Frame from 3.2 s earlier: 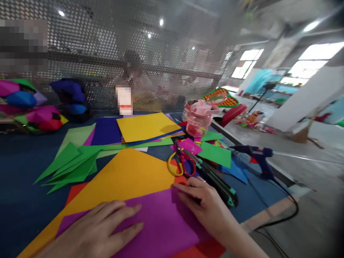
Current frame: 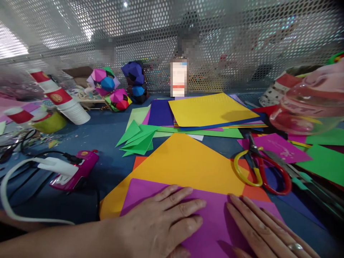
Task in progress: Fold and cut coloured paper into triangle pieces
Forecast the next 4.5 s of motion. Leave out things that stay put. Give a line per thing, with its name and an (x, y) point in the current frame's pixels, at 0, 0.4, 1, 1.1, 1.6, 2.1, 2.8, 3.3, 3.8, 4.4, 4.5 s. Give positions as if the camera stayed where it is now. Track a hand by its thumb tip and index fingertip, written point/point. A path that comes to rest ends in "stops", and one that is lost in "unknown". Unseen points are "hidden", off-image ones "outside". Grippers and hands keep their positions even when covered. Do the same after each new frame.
purple paper sheet: (207, 222) (203, 225) (202, 229) (202, 230) (201, 233) (190, 231) (188, 229) (185, 230) (197, 233) stops
left hand: (194, 253)/(200, 221) (195, 254)/(203, 221) outside/(202, 220) (193, 255)/(201, 218) outside/(204, 222) (150, 184)/(153, 185) (140, 189)/(140, 185) (135, 185)/(148, 178) (170, 223)/(177, 209) (180, 237)/(206, 217) (182, 237)/(207, 217)

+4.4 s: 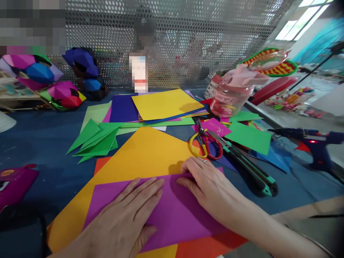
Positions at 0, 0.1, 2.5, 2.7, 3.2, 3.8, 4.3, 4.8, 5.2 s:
purple paper sheet: (164, 208) (164, 208) (170, 208) (169, 211) (172, 208) (168, 208) (168, 211) (158, 207) (138, 193)
left hand: (151, 219)/(169, 191) (152, 218)/(169, 191) (146, 221)/(170, 198) (155, 218)/(175, 190) (153, 220)/(162, 188) (91, 241)/(112, 201) (65, 252)/(99, 206) (147, 241)/(168, 220) (126, 220)/(149, 209)
right hand: (184, 177)/(184, 179) (184, 178)/(183, 177) (184, 220)/(168, 182) (189, 216)/(171, 183) (193, 215)/(171, 186) (195, 216)/(170, 186) (194, 212)/(170, 186) (178, 255)/(165, 194) (177, 182)/(170, 165)

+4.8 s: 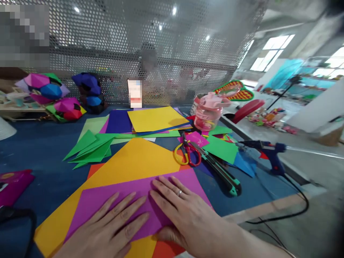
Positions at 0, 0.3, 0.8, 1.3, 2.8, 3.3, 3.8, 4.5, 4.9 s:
purple paper sheet: (144, 204) (127, 193) (131, 191) (124, 193) hidden hidden (129, 190) (128, 190) (131, 188)
scissors with yellow and red handles: (186, 150) (186, 150) (186, 147) (185, 146) (184, 168) (194, 161) (200, 158) (196, 165) (199, 160)
left hand: (132, 236)/(151, 216) (115, 220)/(136, 206) (111, 218)/(139, 205) (123, 228)/(143, 210) unknown
right hand: (157, 243)/(151, 193) (161, 182)/(157, 169) (188, 152)/(188, 134) (175, 153)/(176, 145) (172, 170)/(172, 171) (185, 164)/(184, 163) (189, 158)/(190, 158) (192, 169)/(191, 161) (192, 165)/(193, 158)

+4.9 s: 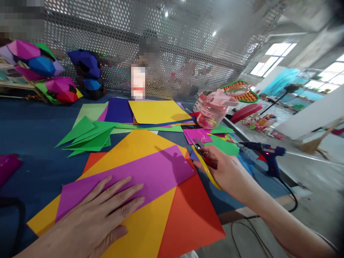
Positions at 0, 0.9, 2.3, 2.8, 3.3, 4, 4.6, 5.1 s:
purple paper sheet: (132, 183) (138, 186) (139, 191) (140, 187) (142, 183) (142, 183) (140, 188) (146, 184)
scissors with yellow and red handles: (202, 158) (200, 150) (154, 178) (117, 222) (118, 212) (112, 243) (202, 182) (201, 170)
golden-orange paper sheet: (124, 195) (144, 204) (141, 205) stops
left hand: (126, 221)/(145, 200) (111, 212)/(147, 198) (115, 201)/(139, 183) unknown
right hand: (195, 162)/(197, 155) (187, 146)/(187, 148) (138, 172)/(138, 187) (87, 242)/(89, 254) (90, 215)/(91, 230) outside (202, 182)/(198, 171) (204, 173)/(203, 162)

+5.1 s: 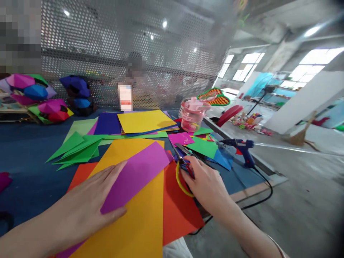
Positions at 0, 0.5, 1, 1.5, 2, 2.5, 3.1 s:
purple paper sheet: (129, 185) (118, 189) (118, 205) (130, 215) (130, 215) (128, 214) (148, 217)
scissors with yellow and red handles: (183, 168) (183, 165) (183, 165) (188, 170) (181, 150) stops
black and green utility knife: (189, 153) (195, 156) (209, 159) (234, 173) (237, 190) (246, 213) (240, 228)
left hand: (121, 206)/(126, 164) (103, 212)/(110, 169) (113, 219)/(126, 171) (188, 169)/(188, 171) (173, 149)/(176, 149) (155, 183)/(155, 168) (164, 192)/(167, 179)
right hand: (185, 170)/(184, 160) (198, 161)/(197, 157) (210, 169)/(207, 160) (237, 183)/(228, 171) (238, 199)/(229, 182) (245, 226)/(238, 204) (242, 240)/(230, 218)

